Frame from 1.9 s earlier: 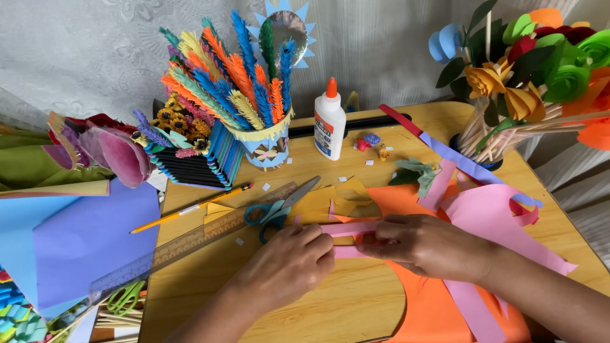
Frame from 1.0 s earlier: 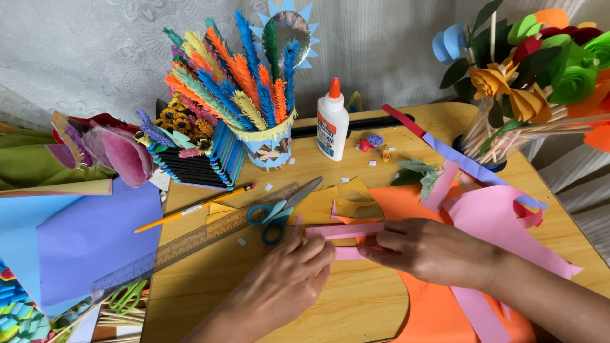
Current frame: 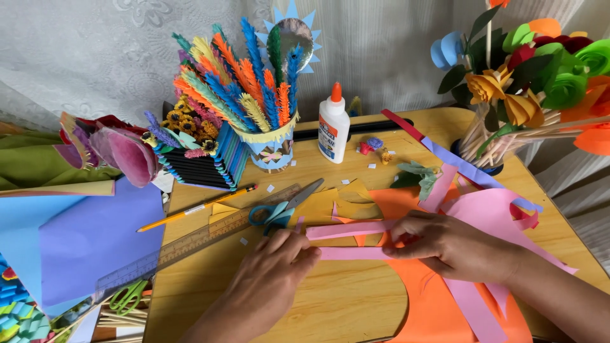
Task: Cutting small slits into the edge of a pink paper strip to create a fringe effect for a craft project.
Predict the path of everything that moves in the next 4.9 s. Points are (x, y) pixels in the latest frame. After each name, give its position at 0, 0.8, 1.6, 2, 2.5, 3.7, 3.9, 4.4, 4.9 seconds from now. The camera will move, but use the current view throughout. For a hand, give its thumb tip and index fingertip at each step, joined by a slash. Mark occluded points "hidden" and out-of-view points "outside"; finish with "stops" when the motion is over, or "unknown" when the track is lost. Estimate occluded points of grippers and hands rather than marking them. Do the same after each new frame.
wide pink paper strip: (476, 310) (468, 303) (394, 258) (373, 254) (362, 259) (352, 264) (338, 263) (341, 269) (342, 245)
short folded pink paper strip: (351, 253) (357, 253) (360, 213) (341, 213) stops
long folded pink paper strip: (355, 229) (373, 228) (378, 232) (367, 232) hidden (359, 225) stops
large pink paper sheet: (492, 223) (492, 223) (484, 263) (484, 229) stops
left hand: (290, 268)/(315, 253) (331, 258)/(322, 254) (377, 250)/(372, 225) (337, 241)/(349, 246) (332, 248)/(346, 250) (324, 259)/(317, 268) (306, 259)/(305, 265) (304, 268)/(299, 280) (304, 249)/(308, 253)
right hand: (410, 249)/(382, 257) (432, 264)/(419, 254) (416, 234)/(423, 232) (394, 258)/(379, 241) (404, 259)/(399, 241) (373, 262)/(375, 261) (362, 257)/(368, 260) (371, 270)/(359, 263) (368, 249)/(357, 241)

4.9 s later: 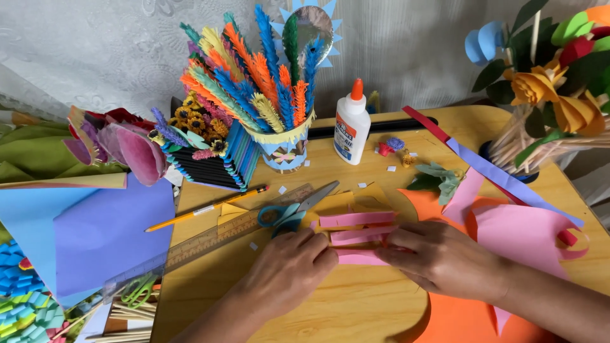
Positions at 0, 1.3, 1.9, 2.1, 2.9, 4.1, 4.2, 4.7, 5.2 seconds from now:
left hand: (318, 257)/(322, 262) (325, 240)/(323, 251) (323, 244)/(321, 253) (324, 246)/(319, 256) (322, 252)/(319, 258) (324, 253)/(319, 259) (322, 249)/(321, 257) (322, 263)/(319, 265) (334, 271)/(348, 246)
right hand: (388, 262)/(376, 252) (396, 256)/(376, 253) (394, 259)/(374, 256) (393, 258)/(373, 257) (396, 258)/(371, 258) (394, 258)/(372, 257) (395, 257)/(372, 257) (400, 252)/(372, 259) (403, 263)/(389, 261)

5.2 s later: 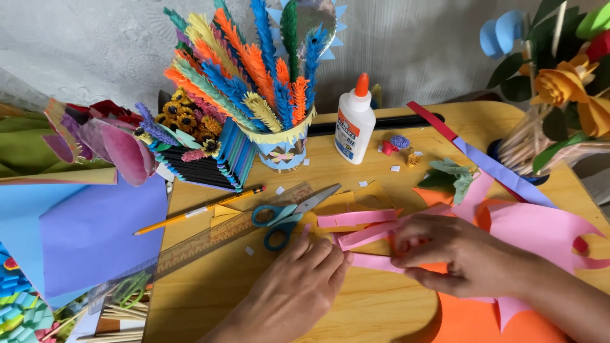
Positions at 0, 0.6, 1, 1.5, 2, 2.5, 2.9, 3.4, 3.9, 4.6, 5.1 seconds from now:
teal-handled scissors: (295, 212) (295, 212) (295, 212) (295, 212) (295, 212) (295, 212) (296, 213) (303, 209) (396, 249) (386, 240) (390, 243)
wide pink paper strip: (374, 262) (374, 284) (393, 273) (380, 245) (390, 213) (406, 197) (427, 198) (444, 202) (441, 224) (468, 218) (466, 219)
left hand: (334, 279)/(349, 252) (368, 302)/(356, 263) (396, 262)/(388, 265) (379, 261)/(375, 263) (370, 246)/(367, 243) (327, 211)/(332, 207) (277, 232)/(273, 228) (279, 231)/(282, 215) (368, 276)/(396, 252) (380, 287)/(378, 252) (382, 293)/(379, 255)
right hand: (406, 272)/(392, 269) (387, 270)/(384, 275) (405, 230)/(393, 231) (390, 230)/(389, 227) (411, 204)/(407, 200) (405, 206)/(400, 199) (406, 205)/(407, 180) (417, 202)/(408, 195) (403, 221)/(393, 207) (420, 214)/(428, 207) (420, 216)/(429, 212)

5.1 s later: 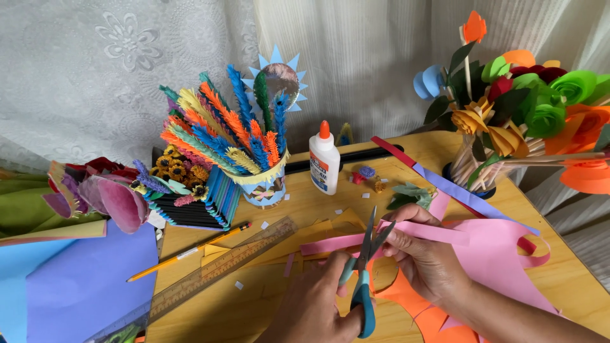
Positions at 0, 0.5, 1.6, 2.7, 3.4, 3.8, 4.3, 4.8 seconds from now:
left hand: (361, 306)/(356, 271) (353, 302)/(355, 269) (347, 305)/(357, 287) (349, 304)/(352, 293) (352, 312)/(360, 292) (349, 304)/(365, 272) (351, 305)/(367, 274) (352, 303)/(368, 264)

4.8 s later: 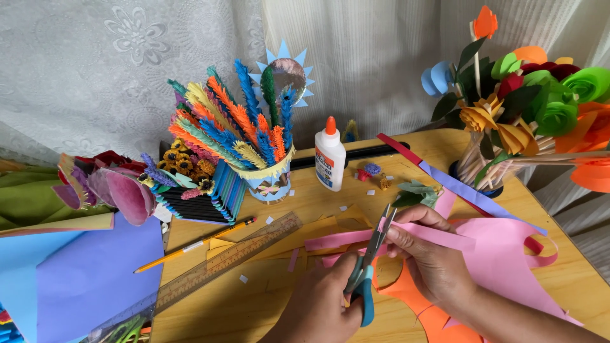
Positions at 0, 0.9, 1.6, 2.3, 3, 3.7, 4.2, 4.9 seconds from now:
left hand: (356, 298)/(373, 260) (358, 299)/(375, 262) (358, 303)/(367, 279) (357, 300)/(368, 275) (358, 304)/(357, 290) (359, 295)/(366, 267) (357, 298)/(358, 283) (361, 304)/(360, 290)

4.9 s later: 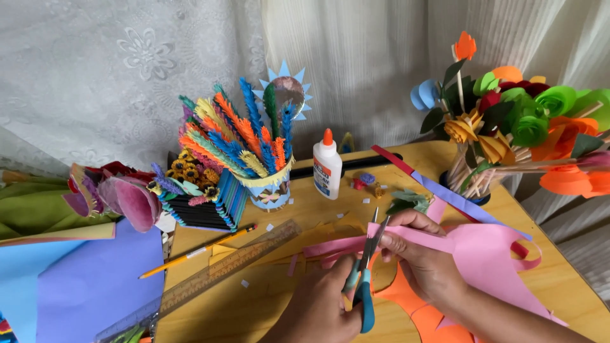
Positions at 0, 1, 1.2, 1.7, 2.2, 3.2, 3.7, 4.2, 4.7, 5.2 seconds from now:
teal-handled scissors: (364, 264) (364, 264) (365, 264) (365, 264) (365, 268) (364, 266) (364, 263) (376, 247) (374, 253) (374, 257)
wide pink paper strip: (412, 236) (409, 237) (410, 237) (409, 237) (412, 238) (410, 236) (407, 233) (421, 219) (418, 223) (417, 227)
left hand: (357, 305)/(356, 292) (354, 306)/(362, 281) (357, 304)/(366, 276) (355, 301)/(359, 280) (359, 305)/(373, 264) (355, 302)/(369, 279) (361, 299)/(360, 291) (376, 285)/(383, 256) (386, 291)/(371, 272) (370, 295)/(378, 264)
right hand: (385, 238)/(389, 233) (383, 240)/(390, 231) (382, 240)/(390, 236) (383, 243)/(391, 232) (385, 244)/(391, 236) (382, 240)/(387, 233) (382, 236)/(388, 231) (395, 222)/(400, 219) (391, 227)/(396, 223) (391, 232)/(396, 226)

